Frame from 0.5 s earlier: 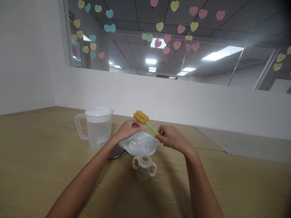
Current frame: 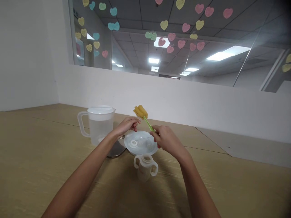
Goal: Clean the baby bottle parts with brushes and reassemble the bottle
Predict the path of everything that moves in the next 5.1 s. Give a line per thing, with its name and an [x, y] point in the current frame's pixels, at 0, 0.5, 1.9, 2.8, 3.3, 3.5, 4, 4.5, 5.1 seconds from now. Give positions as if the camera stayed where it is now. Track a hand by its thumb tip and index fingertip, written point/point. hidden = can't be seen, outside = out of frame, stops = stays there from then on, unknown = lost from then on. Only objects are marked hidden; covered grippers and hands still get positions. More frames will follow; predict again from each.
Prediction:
yellow sponge brush with green handle: [145, 117] [148, 121] [146, 133] [146, 131] [146, 130] [144, 133] [141, 135] [141, 135] [144, 133]
weighted straw with clear disc: hidden [139, 117] [150, 127] [153, 122] [143, 114] [137, 115] [142, 116] hidden [126, 118]
left hand: [141, 121]/[139, 125] [139, 120]/[138, 120] [146, 127]/[146, 127] [147, 123]/[147, 120] [134, 113]/[134, 110] [132, 112]/[131, 109] [136, 115]/[135, 113] [142, 118]/[141, 116] [127, 116]/[125, 116]
right hand: [152, 133]/[154, 139] [158, 134]/[161, 143] [160, 138]/[160, 145] [159, 135]/[158, 142] [159, 135]/[158, 143] [156, 136]/[157, 145] [156, 139]/[158, 149] [155, 140]/[155, 148] [158, 137]/[159, 147]

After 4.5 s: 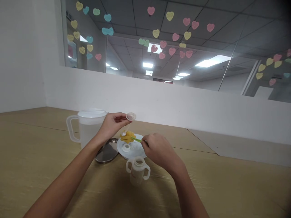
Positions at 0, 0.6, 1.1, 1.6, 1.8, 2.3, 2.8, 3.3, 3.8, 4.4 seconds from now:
yellow sponge brush with green handle: [133, 139] [136, 136] [138, 135] [138, 135] [140, 134] [144, 132] [147, 128] [141, 127] [139, 126] [152, 122]
weighted straw with clear disc: [129, 122] [115, 121] [105, 149] [106, 151] [109, 148] stops
clear bottle cap: hidden [134, 145] [134, 145] [134, 145] [134, 145] [135, 146] [131, 126] [136, 126] [131, 124] [125, 121]
left hand: [133, 121]/[132, 119] [120, 120]/[117, 120] [111, 143]/[112, 142] [112, 145]/[113, 144] [115, 137]/[114, 139] [133, 150]/[133, 147] [134, 132]/[132, 123] [130, 114]/[135, 120] [128, 111]/[131, 113] [127, 125]/[125, 115]
right hand: [147, 143]/[147, 151] [149, 140]/[150, 150] [151, 138]/[153, 150] [152, 139]/[153, 150] [154, 138]/[153, 148] [156, 136]/[154, 141] [160, 133]/[160, 145] [158, 135]/[151, 134] [157, 133]/[150, 132] [164, 129]/[161, 136]

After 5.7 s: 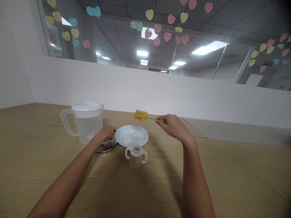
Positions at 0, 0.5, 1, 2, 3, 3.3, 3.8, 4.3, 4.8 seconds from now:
yellow sponge brush with green handle: [147, 117] [149, 115] [148, 116] [144, 115] [146, 123] [145, 122] [144, 121] [147, 122] [146, 120]
clear bottle cap: [110, 137] [116, 138] stops
clear silicone nipple: [140, 138] [140, 138] [140, 136] [133, 115] [137, 119] [135, 119] [132, 118] [138, 121] [141, 121]
left hand: [110, 138]/[116, 133] [120, 128]/[126, 121] [137, 139]/[140, 135] [131, 117]/[132, 115] [139, 120]/[137, 120] [138, 124]/[137, 116] [134, 121]/[132, 115] [138, 123]/[137, 119] [140, 121]/[137, 119]

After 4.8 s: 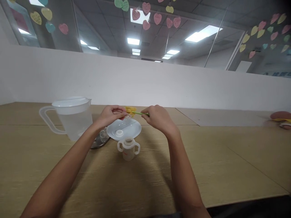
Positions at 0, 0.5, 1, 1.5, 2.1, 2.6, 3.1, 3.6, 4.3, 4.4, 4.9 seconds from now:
yellow sponge brush with green handle: [135, 113] [133, 114] [134, 114] [133, 112] [133, 116] [133, 116] [132, 119] [134, 122] stops
clear silicone nipple: [127, 114] [119, 113] [124, 114] [118, 110] [120, 114] [122, 115] [121, 114] [96, 132] [97, 139] stops
left hand: [129, 114]/[126, 112] [120, 112]/[117, 110] [127, 114]/[124, 113] [119, 109]/[117, 107] [121, 113]/[120, 111] [124, 113]/[123, 112] [122, 114]/[120, 112] [101, 129]/[97, 128] [100, 137]/[97, 135] [101, 134]/[98, 133] [121, 135]/[120, 133]
right hand: [145, 116]/[144, 120] [144, 117]/[144, 123] [144, 116]/[143, 120] [146, 116]/[142, 115] [145, 117]/[141, 117] [144, 117]/[141, 120] [142, 120]/[143, 126] [146, 122]/[141, 123] [147, 123]/[143, 124] [147, 122]/[143, 124] [146, 121]/[142, 121]

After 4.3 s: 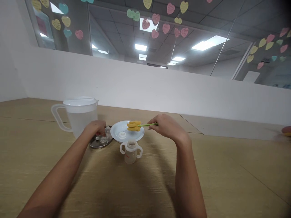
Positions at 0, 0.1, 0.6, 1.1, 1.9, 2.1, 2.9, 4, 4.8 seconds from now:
yellow sponge brush with green handle: [140, 125] [140, 126] [140, 124] [139, 116] [133, 112] [132, 111] [147, 105] [127, 111] [137, 112]
white screw collar ring: [123, 134] [123, 134] [123, 134] [124, 115] [118, 110] [118, 109] [112, 105] [115, 113] [119, 115]
left hand: [104, 137]/[102, 135] [105, 134]/[102, 133] [124, 137]/[124, 134] [125, 117]/[128, 112] [118, 115]/[122, 105] [117, 116]/[120, 104] [115, 110]/[111, 95] [121, 117]/[112, 94] [120, 117]/[112, 96]
right hand: [152, 126]/[147, 128] [152, 126]/[147, 128] [151, 125]/[147, 125] [154, 120]/[149, 119] [148, 115]/[144, 118] [147, 115]/[143, 120] [157, 113]/[152, 113] [142, 116]/[141, 120] [148, 116]/[145, 120]

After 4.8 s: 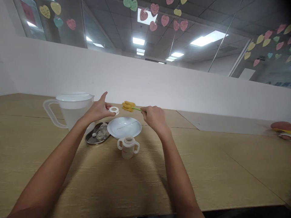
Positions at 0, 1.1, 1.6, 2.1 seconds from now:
white screw collar ring: [114, 111] [97, 126] [99, 133] [98, 135]
left hand: [116, 114]/[107, 92] [97, 128]/[101, 125] [102, 134]/[99, 132] [101, 134]/[99, 132]

